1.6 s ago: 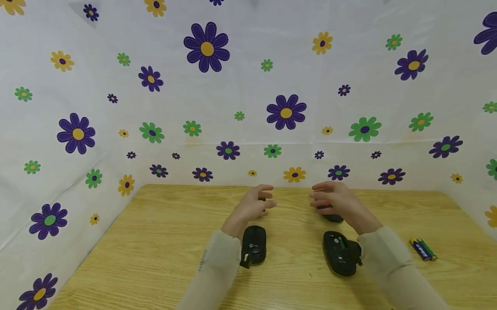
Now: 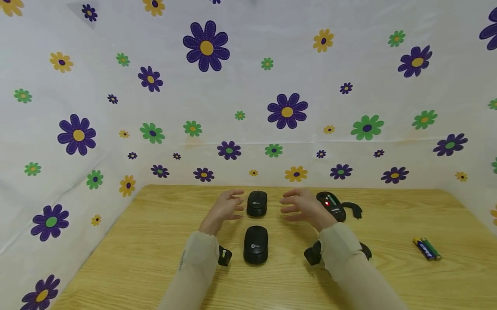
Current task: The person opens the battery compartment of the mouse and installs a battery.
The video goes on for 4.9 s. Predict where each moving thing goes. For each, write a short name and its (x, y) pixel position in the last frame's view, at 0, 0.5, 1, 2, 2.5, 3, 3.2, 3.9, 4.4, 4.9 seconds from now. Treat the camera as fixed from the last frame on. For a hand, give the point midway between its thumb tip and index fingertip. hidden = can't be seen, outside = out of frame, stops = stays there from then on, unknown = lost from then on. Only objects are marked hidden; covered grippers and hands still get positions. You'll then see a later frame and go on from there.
black wireless mouse: (257, 203) (257, 203) (257, 203) (260, 198) (260, 198) (261, 199) (261, 200) (264, 211) (271, 218) (279, 228)
left hand: (244, 195) (244, 194) (246, 192) (255, 192) (254, 192) (255, 193) (256, 194) (258, 205) (265, 212) (271, 222)
right hand: (282, 197) (277, 196) (271, 194) (267, 193) (267, 193) (268, 194) (269, 196) (273, 205) (280, 213) (288, 222)

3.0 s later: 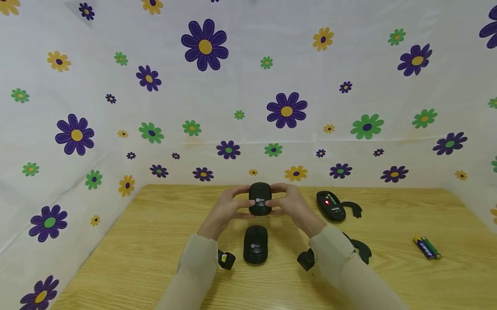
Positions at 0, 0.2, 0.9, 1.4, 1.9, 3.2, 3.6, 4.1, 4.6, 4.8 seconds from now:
black wireless mouse: (260, 199) (261, 200) (264, 211) (271, 218) (279, 228) (301, 232) (301, 233) (301, 231) (302, 234) (302, 238)
left hand: (254, 193) (255, 194) (258, 204) (264, 212) (270, 221) (293, 225) (294, 223) (292, 225) (297, 229) (296, 226)
right hand: (268, 194) (269, 195) (273, 205) (280, 213) (288, 222) (311, 226) (309, 225) (310, 226) (309, 227) (308, 222)

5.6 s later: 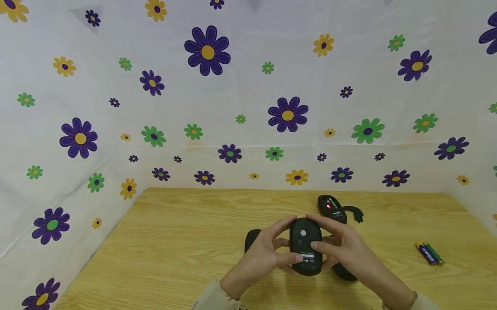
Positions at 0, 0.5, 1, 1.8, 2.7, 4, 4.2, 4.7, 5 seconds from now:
black wireless mouse: (306, 246) (305, 247) (306, 248) (298, 245) (294, 250) stops
black battery cover: (309, 226) (308, 227) (309, 223) (304, 200) (298, 191) (294, 207) stops
left hand: (301, 233) (301, 234) (301, 234) (293, 232) (288, 236) stops
right hand: (308, 225) (306, 225) (307, 224) (307, 198) (302, 189) (302, 201) (306, 196) (331, 194) (349, 198)

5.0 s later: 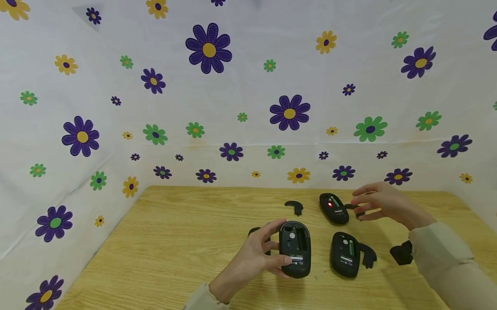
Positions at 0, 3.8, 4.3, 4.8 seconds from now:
green AA battery: hidden hidden (411, 223) (394, 221)

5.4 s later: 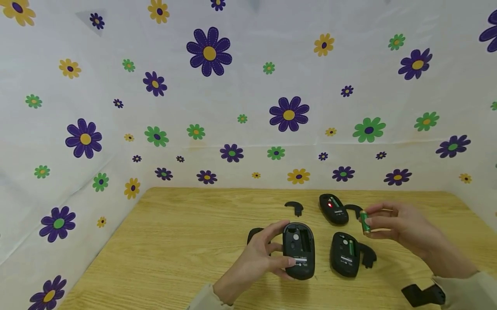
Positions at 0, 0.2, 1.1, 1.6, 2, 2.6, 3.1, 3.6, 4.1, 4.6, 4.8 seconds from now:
green AA battery: (364, 222) (355, 226) (332, 229) (324, 232) (314, 236) (310, 240) (311, 239) (311, 240) (311, 240) (310, 241) (306, 237)
right hand: (364, 214) (355, 218) (333, 221) (323, 225) (316, 226) (312, 225) (309, 226) (305, 227) (305, 229) (303, 229) (302, 225)

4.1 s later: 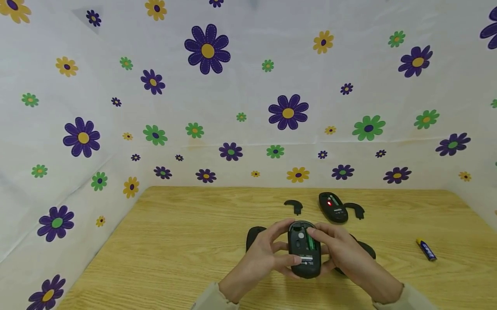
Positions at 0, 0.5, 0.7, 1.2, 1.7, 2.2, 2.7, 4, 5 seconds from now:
black wireless mouse: (304, 249) (303, 248) (299, 244) (289, 231) (279, 221) (269, 206) (266, 198) (265, 204) (265, 204)
green AA battery: (311, 239) (310, 240) (305, 235) (295, 222) (284, 212) (274, 198) (270, 192) (270, 199) (270, 199)
left hand: (299, 236) (297, 235) (294, 232) (282, 221) (273, 213) (263, 203) (259, 196) (256, 201) (243, 225)
right hand: (304, 228) (302, 228) (301, 224) (296, 216) (288, 209) (280, 199) (276, 196) (275, 200) (275, 222)

